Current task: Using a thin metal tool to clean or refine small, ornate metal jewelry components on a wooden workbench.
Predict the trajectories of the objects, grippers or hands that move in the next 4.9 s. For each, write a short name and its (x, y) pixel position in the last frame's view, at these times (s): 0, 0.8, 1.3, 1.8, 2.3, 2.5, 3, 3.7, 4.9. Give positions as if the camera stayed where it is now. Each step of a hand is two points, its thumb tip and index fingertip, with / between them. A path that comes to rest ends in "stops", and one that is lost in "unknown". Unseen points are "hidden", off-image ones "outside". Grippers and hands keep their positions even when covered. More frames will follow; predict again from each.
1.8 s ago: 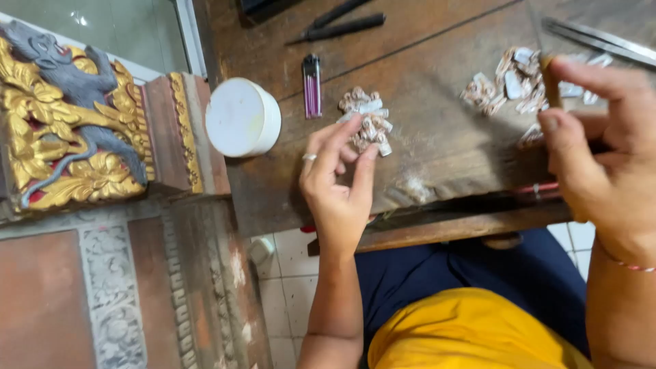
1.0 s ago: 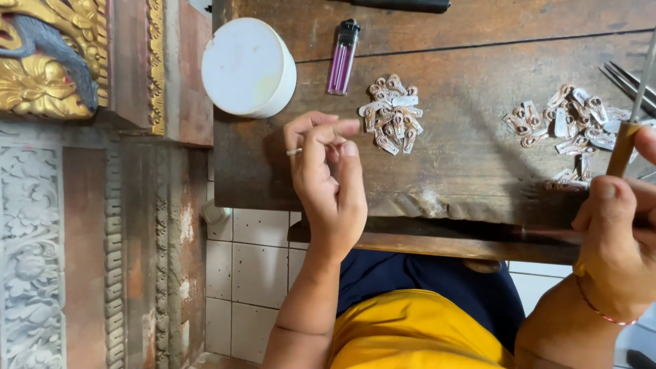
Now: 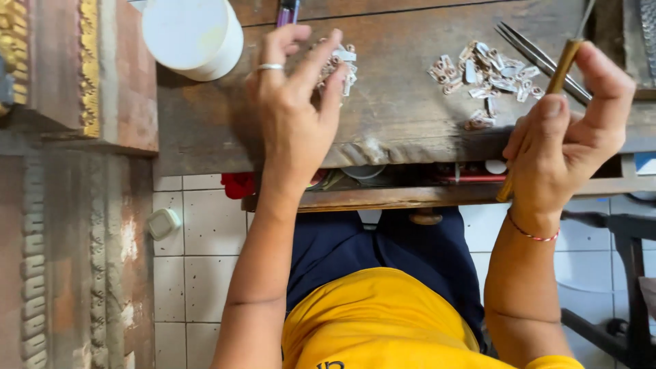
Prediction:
needle file with wooden handle: (567, 59) (516, 90) (450, 186) (439, 204) (448, 207) (448, 208) (449, 202) (439, 216) (397, 181)
small ornate metal jewelry piece: hidden (493, 125) (447, 172) (403, 219) (416, 228) (415, 231) (413, 226) (409, 238) (370, 155)
left hand: (343, 66)/(338, 34) (305, 69)/(280, 50) (411, 209)/(394, 196) (396, 218)/(401, 224) (406, 230)/(411, 237) (408, 234)/(413, 235) (411, 239)/(410, 232) (408, 246)/(409, 242) (365, 158)/(364, 153)
right hand: (562, 96)/(577, 58) (495, 120)/(507, 120) (435, 210)/(441, 202) (418, 222)/(421, 209) (422, 227)/(426, 215) (424, 230)/(426, 218) (424, 224)/(426, 214) (417, 237)/(413, 225) (409, 207)/(403, 188)

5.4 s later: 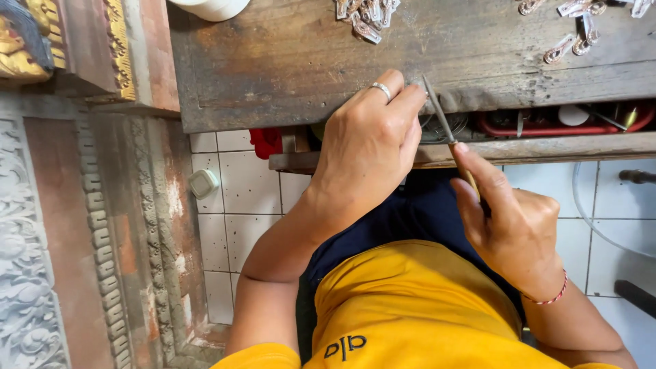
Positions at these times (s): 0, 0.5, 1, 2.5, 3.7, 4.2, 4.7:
needle file with wooden handle: (452, 144) (462, 118) (443, 144) (429, 113) (426, 113) (431, 148) (442, 160)
small ornate metal jewelry piece: (421, 94) (428, 86) stops
left hand: (403, 112)/(409, 113) (400, 103)/(400, 116) (402, 95)/(395, 112) (409, 102)/(401, 117) (412, 93)/(410, 113) (410, 97)/(410, 116) (406, 103)/(407, 119)
right hand: (463, 178)/(463, 150) (473, 159)/(470, 126) (462, 187)/(451, 151) (444, 154)/(438, 119) (447, 158)/(432, 121) (450, 189)/(440, 155) (472, 216)/(450, 168)

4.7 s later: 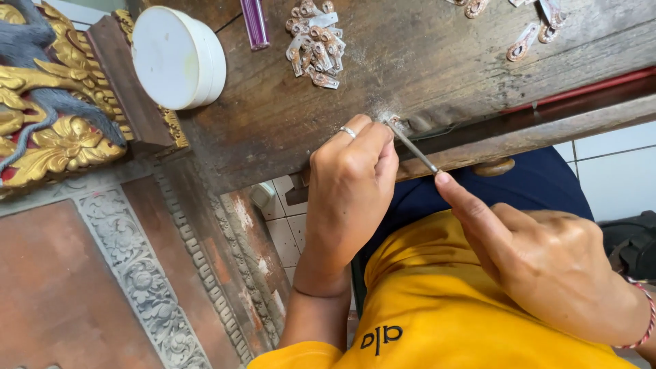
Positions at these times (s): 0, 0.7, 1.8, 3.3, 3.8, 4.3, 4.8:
needle file with wooden handle: (437, 172) (426, 161) (415, 150) (415, 151) (428, 144) (422, 140) (419, 142)
right hand: (481, 221)/(444, 182) (460, 204)/(431, 169) (449, 185)/(423, 157) (445, 180)/(423, 157) (452, 183)/(438, 152) (456, 186)/(428, 149) (455, 184)/(426, 152)

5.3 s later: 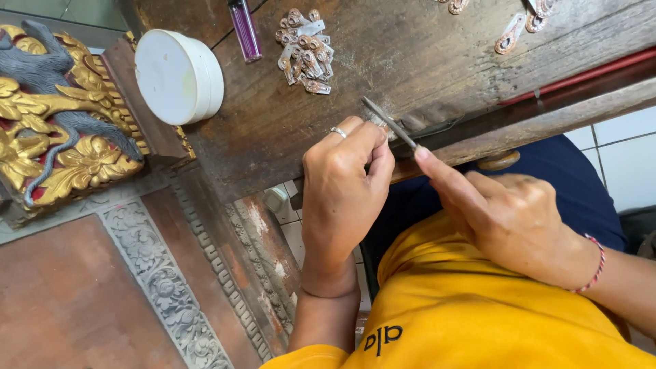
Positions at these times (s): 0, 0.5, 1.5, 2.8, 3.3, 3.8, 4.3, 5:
needle file with wooden handle: (416, 148) (428, 166) outside outside outside outside (456, 135) (438, 142)
small ornate metal jewelry piece: (383, 125) (384, 122) hidden (384, 60) (379, 72) (386, 135) (369, 143) (375, 139)
left hand: (370, 141)/(370, 164) (366, 142)/(372, 162) (362, 114)/(373, 101) (397, 80)/(370, 46) (390, 93)/(370, 62) (388, 141)/(391, 118) (358, 144)/(362, 123) (372, 140)/(368, 142)
right hand: (443, 185)/(425, 156) (458, 202)/(436, 174) (518, 29)/outside (518, 23)/outside (516, 20)/outside (521, 19)/outside (475, 165)/(469, 136) (461, 169)/(444, 147)

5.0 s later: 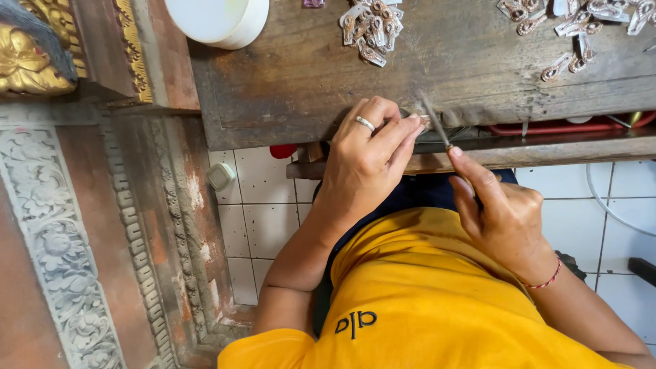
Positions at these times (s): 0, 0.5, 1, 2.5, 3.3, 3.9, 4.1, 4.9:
needle file with wooden handle: (450, 149) (454, 159) (459, 142) (439, 156) (528, 62) (492, 184) (497, 161) (500, 117)
small ornate metal jewelry piece: (556, 68) (556, 68) (556, 68) (556, 68) hidden hidden (463, 178) (464, 158)
left hand: (419, 122)/(414, 123) (412, 120)/(414, 137) (419, 118)/(419, 132) (413, 125)/(416, 140) (386, 94)/(353, 138) (461, 185)/(470, 170) (454, 192)/(455, 179) (470, 176)/(471, 165)
right hand: (461, 179)/(456, 154) (465, 186)/(461, 166) (469, 176)/(464, 150) (450, 187)/(446, 161) (547, 82)/(564, 104) (480, 174)/(487, 175) (471, 183)/(476, 171) (477, 159)/(471, 169)

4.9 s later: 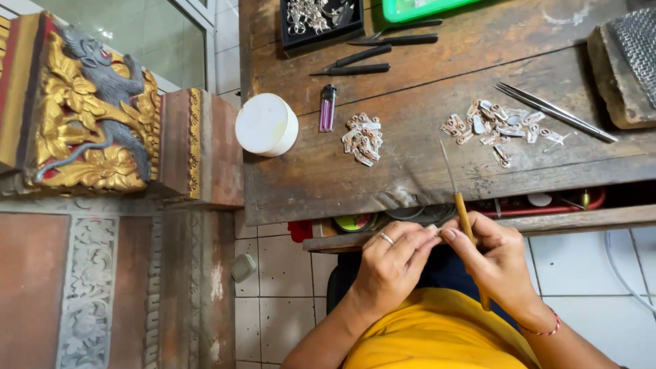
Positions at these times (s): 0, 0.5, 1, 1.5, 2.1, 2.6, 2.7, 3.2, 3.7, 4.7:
needle file with wooden handle: (459, 200) (432, 226) (441, 227) (419, 216) (425, 211) (436, 241) (430, 233) (428, 237) (438, 240) (431, 245)
small ornate metal jewelry piece: (436, 230) (402, 203) (406, 201) (408, 198) stops
left hand: (435, 239)/(433, 230) (405, 209)/(404, 206) (399, 207)/(403, 210) stops
right hand: (448, 231)/(446, 240) (444, 253)/(437, 230) (454, 254)/(447, 232) (434, 241)/(421, 221) (441, 239)/(430, 216) (453, 269)/(442, 245) (445, 259)/(432, 237) (443, 264)/(430, 241) (450, 268)/(445, 244) (444, 272)/(435, 250)

